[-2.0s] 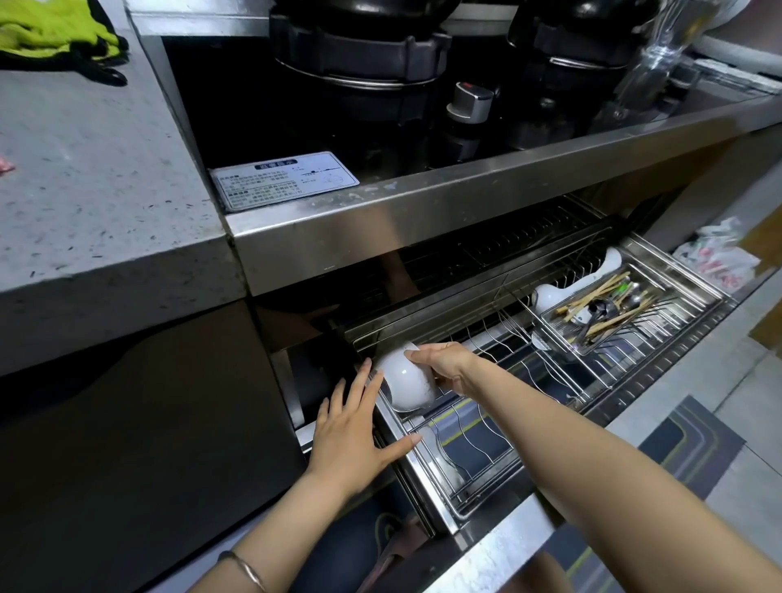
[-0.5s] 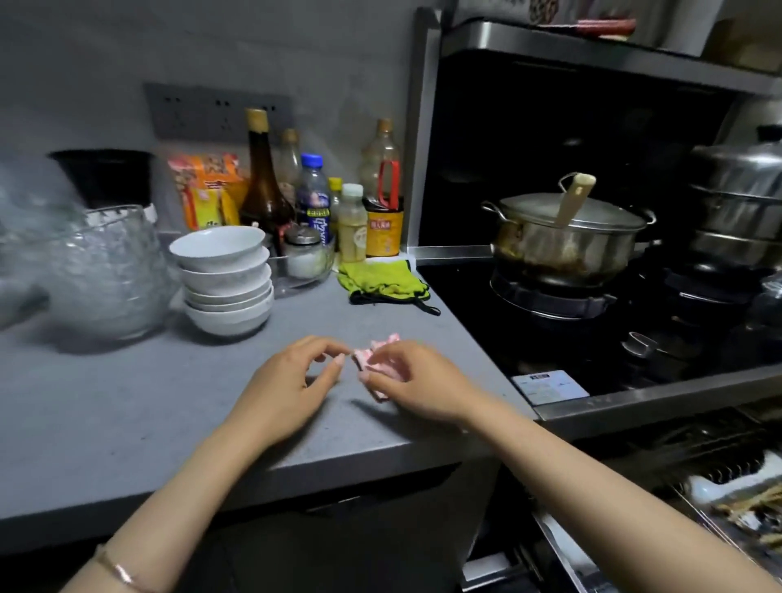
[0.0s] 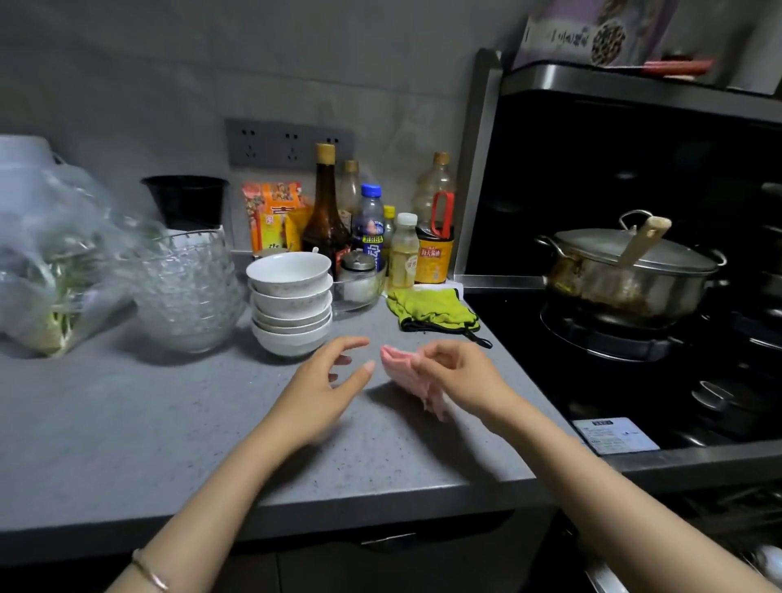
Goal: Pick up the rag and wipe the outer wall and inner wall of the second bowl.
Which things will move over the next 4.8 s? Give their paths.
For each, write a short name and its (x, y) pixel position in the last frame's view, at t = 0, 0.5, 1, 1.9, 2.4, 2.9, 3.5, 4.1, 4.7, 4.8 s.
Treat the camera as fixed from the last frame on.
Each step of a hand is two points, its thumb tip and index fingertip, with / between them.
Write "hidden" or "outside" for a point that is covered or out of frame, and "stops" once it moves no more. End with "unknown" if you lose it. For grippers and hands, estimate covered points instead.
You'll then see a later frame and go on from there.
pink and white striped rag: (413, 377) (351, 344) (373, 324) (405, 305) (399, 319) (432, 348) (414, 349) (415, 341) (441, 354) (444, 354)
white ceramic bowl: (288, 274) (288, 274) (291, 271) (371, 312) (400, 353) (401, 365) (399, 389) (389, 372) (397, 381) (397, 378)
left hand: (372, 363)/(372, 342) (352, 307)/(352, 303) (298, 284)/(300, 276) (362, 269)/(380, 277) (362, 290)/(399, 322) (401, 300)/(400, 343) (400, 306)/(373, 364) (339, 297)/(360, 373) (336, 306)/(364, 349) (333, 303)/(367, 346)
right hand: (410, 356)/(414, 374) (359, 330)/(328, 332) (368, 297)/(347, 306) (393, 274)/(377, 248) (409, 304)/(388, 286) (431, 292)/(397, 306) (415, 299)/(426, 362) (426, 310)/(399, 275) (447, 300)/(416, 346) (450, 296)/(423, 363)

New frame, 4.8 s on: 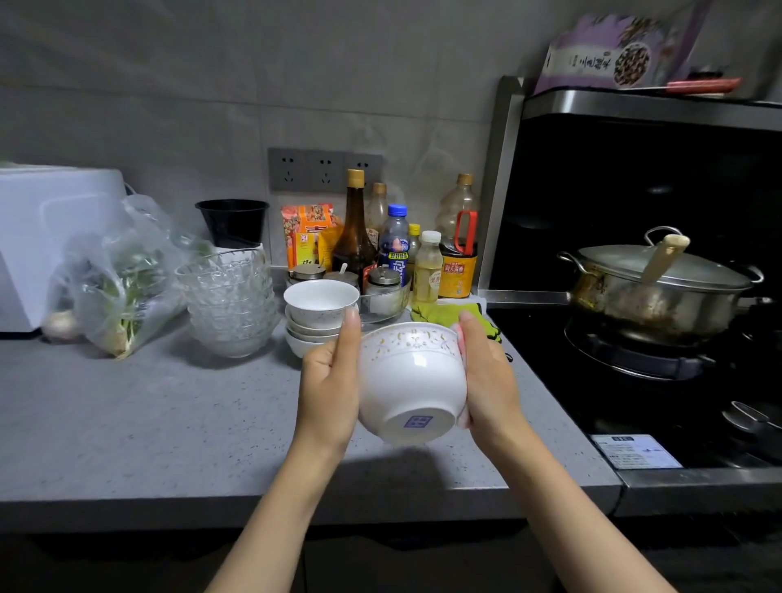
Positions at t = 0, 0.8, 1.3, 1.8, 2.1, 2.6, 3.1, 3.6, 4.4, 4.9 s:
pink and white striped rag: (462, 364) (438, 363) (440, 368) (449, 350) (433, 372) (423, 371) (430, 372) (420, 357) (427, 364) (426, 370)
white ceramic bowl: (412, 381) (404, 371) (400, 382) (405, 394) (401, 401) (397, 394) (388, 393) (401, 403) (393, 388) (387, 388)
left hand: (356, 314)/(386, 353) (351, 307)/(375, 377) (354, 310)/(365, 376) (393, 316)/(373, 370) (370, 315)/(372, 392) (347, 329)/(384, 380) (338, 321)/(377, 368) (399, 313)/(372, 380) (349, 317)/(362, 387) (345, 312)/(369, 365)
right hand: (462, 309)/(436, 370) (438, 312)/(413, 287) (439, 308)/(415, 312) (420, 305)/(437, 366) (436, 311)/(399, 356) (428, 335)/(408, 301) (435, 315)/(406, 319) (416, 306)/(428, 377) (431, 326)/(400, 306) (432, 311)/(394, 324)

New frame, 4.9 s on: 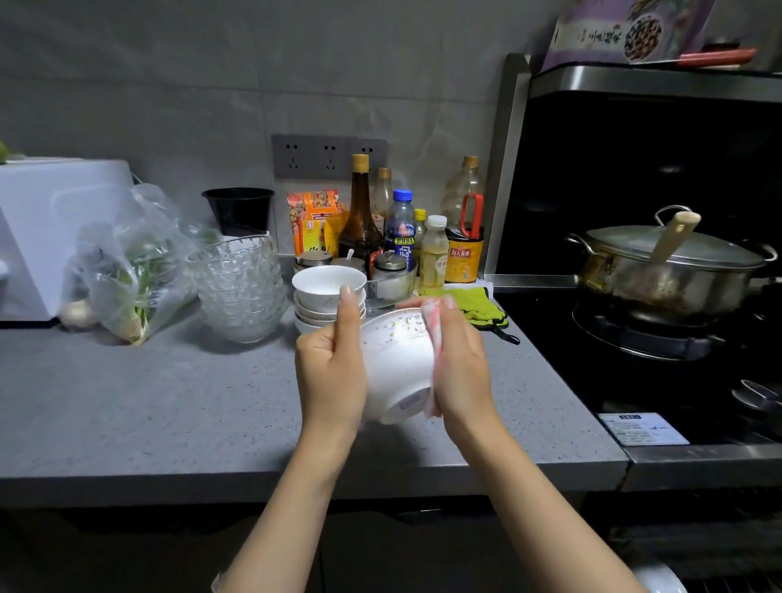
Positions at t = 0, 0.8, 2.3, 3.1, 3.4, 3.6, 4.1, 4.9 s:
pink and white striped rag: (434, 348) (426, 339) (468, 357) (424, 364) (415, 370) (419, 374) (428, 379) (398, 381)
white ceramic bowl: (396, 366) (411, 387) (411, 373) (418, 371) (404, 352) (410, 361) stops
left hand: (353, 291)/(378, 345) (410, 300)/(377, 375) (349, 298)/(390, 330) (408, 342)/(422, 342) (377, 336)/(395, 331) (373, 344)/(386, 329) (387, 340)/(392, 313) (378, 345)/(389, 322)
right hand: (440, 290)/(402, 304) (432, 297)/(433, 362) (467, 294)/(435, 319) (414, 322)/(425, 373) (402, 403)/(383, 374) (401, 456)/(392, 403) (428, 397)/(409, 395) (401, 411)/(382, 395)

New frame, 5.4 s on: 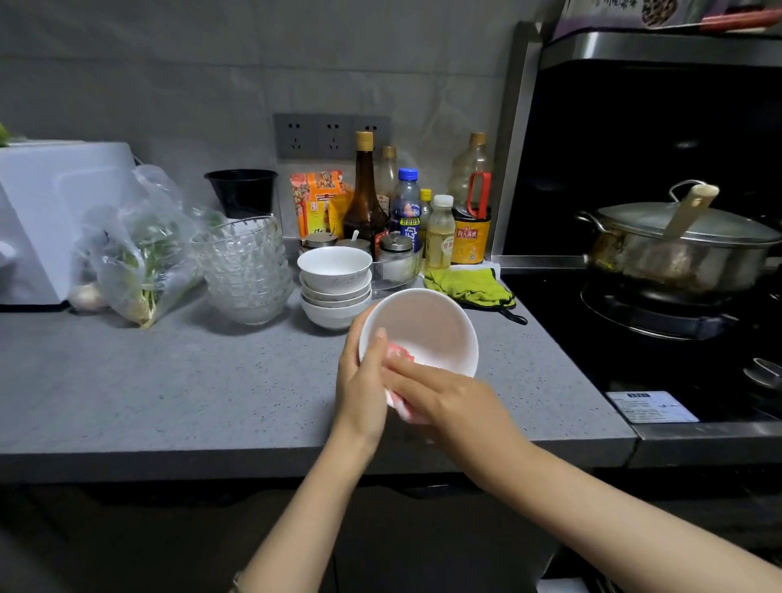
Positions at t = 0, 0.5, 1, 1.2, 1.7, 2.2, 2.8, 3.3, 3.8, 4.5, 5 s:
pink and white striped rag: (400, 372) (402, 377) (403, 381) (421, 369) (420, 363) (425, 349) (400, 400) (401, 394) (454, 358) (453, 370) (412, 335)
white ceramic bowl: (419, 345) (418, 350) (425, 354) (414, 370) (414, 365) (424, 387) (429, 374) (418, 361) (405, 343) (394, 333) (387, 343)
left hand: (383, 328)/(392, 303) (388, 336)/(396, 308) (393, 340)/(401, 316) (389, 336)/(401, 319) (393, 334)/(404, 308) (412, 334)/(433, 338) (394, 335)/(423, 343) (379, 328)/(405, 327) (349, 312)/(404, 318) (340, 299)/(376, 301) (344, 305)/(368, 313)
right hand: (398, 391)/(379, 375) (398, 396)/(380, 385) (398, 398)/(380, 386) (434, 383)/(416, 375) (440, 391)/(415, 376) (473, 372)/(423, 357) (401, 438)/(389, 385) (409, 401)/(388, 364) (395, 363)/(409, 382) (450, 313)/(417, 325) (408, 348)/(391, 310)

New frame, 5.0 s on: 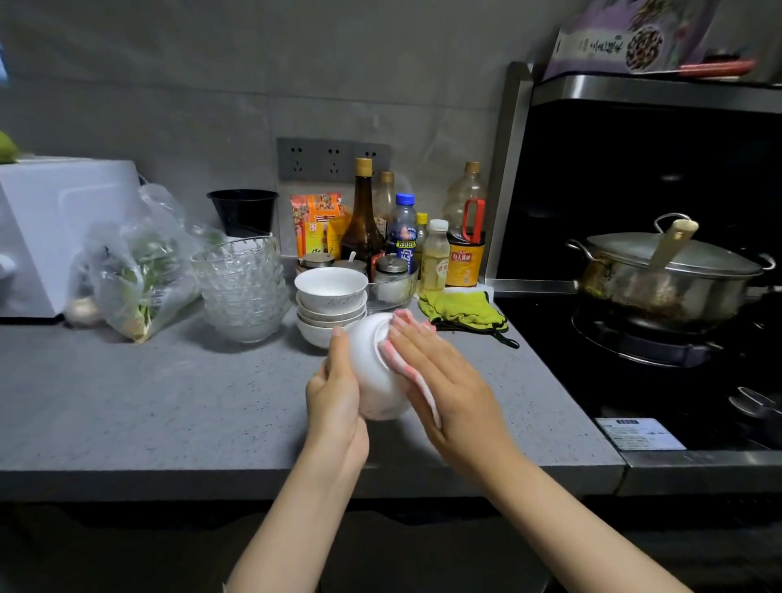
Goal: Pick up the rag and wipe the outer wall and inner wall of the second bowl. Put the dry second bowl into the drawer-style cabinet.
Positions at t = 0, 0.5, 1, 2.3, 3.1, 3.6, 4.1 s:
pink and white striped rag: (406, 357) (408, 372) (493, 352) (426, 403) stops
white ceramic bowl: (380, 364) (378, 357) (379, 356) outside outside outside outside
left hand: (339, 326)/(363, 335) (333, 318)/(359, 327) (340, 312)/(359, 326) (751, 562)/(744, 568) outside/(656, 592) outside outside/(666, 563)
right hand: (400, 371)/(385, 333) (409, 379)/(389, 345) (506, 312)/(481, 311) outside (696, 580)/(694, 585) (666, 582)/(665, 587) outside/(706, 588)

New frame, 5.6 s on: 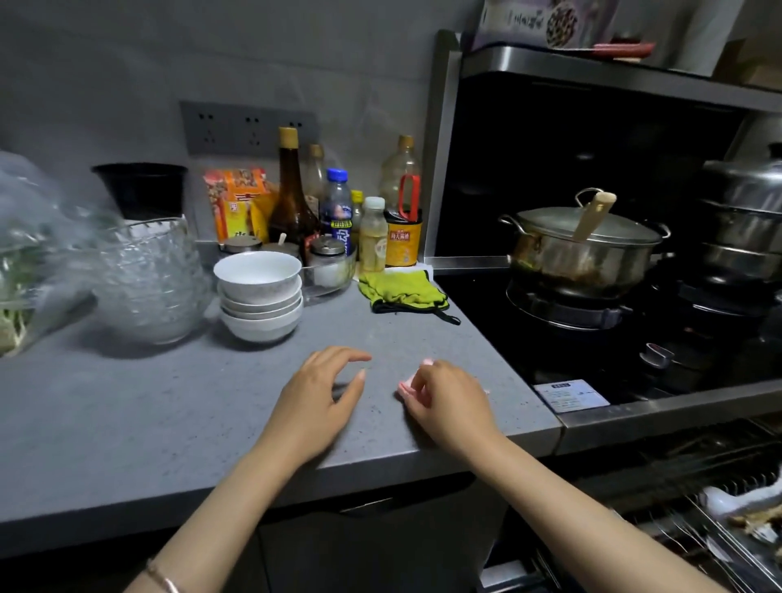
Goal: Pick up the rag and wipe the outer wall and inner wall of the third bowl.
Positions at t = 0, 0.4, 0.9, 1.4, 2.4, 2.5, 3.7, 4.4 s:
pink and white striped rag: (415, 381) (361, 348) (337, 338) (339, 344) (393, 289) (373, 304) (410, 312) (366, 289)
white ceramic bowl: (258, 276) (258, 276) (258, 276) (258, 272) (385, 322) (382, 336) (381, 356) (358, 333)
left hand: (367, 370)/(372, 355) (333, 328)/(341, 325) (293, 241)/(287, 233) (268, 285)/(266, 275) (340, 268)/(377, 294) (338, 273)/(370, 309) (378, 278)/(357, 346) (300, 258)/(353, 307)
right hand: (400, 383)/(416, 391) (375, 314)/(376, 318) (324, 292)/(294, 299) (331, 293)/(295, 307) (401, 275)/(374, 253) (385, 300)/(362, 266) (386, 279)/(398, 325) (376, 289)/(351, 252)

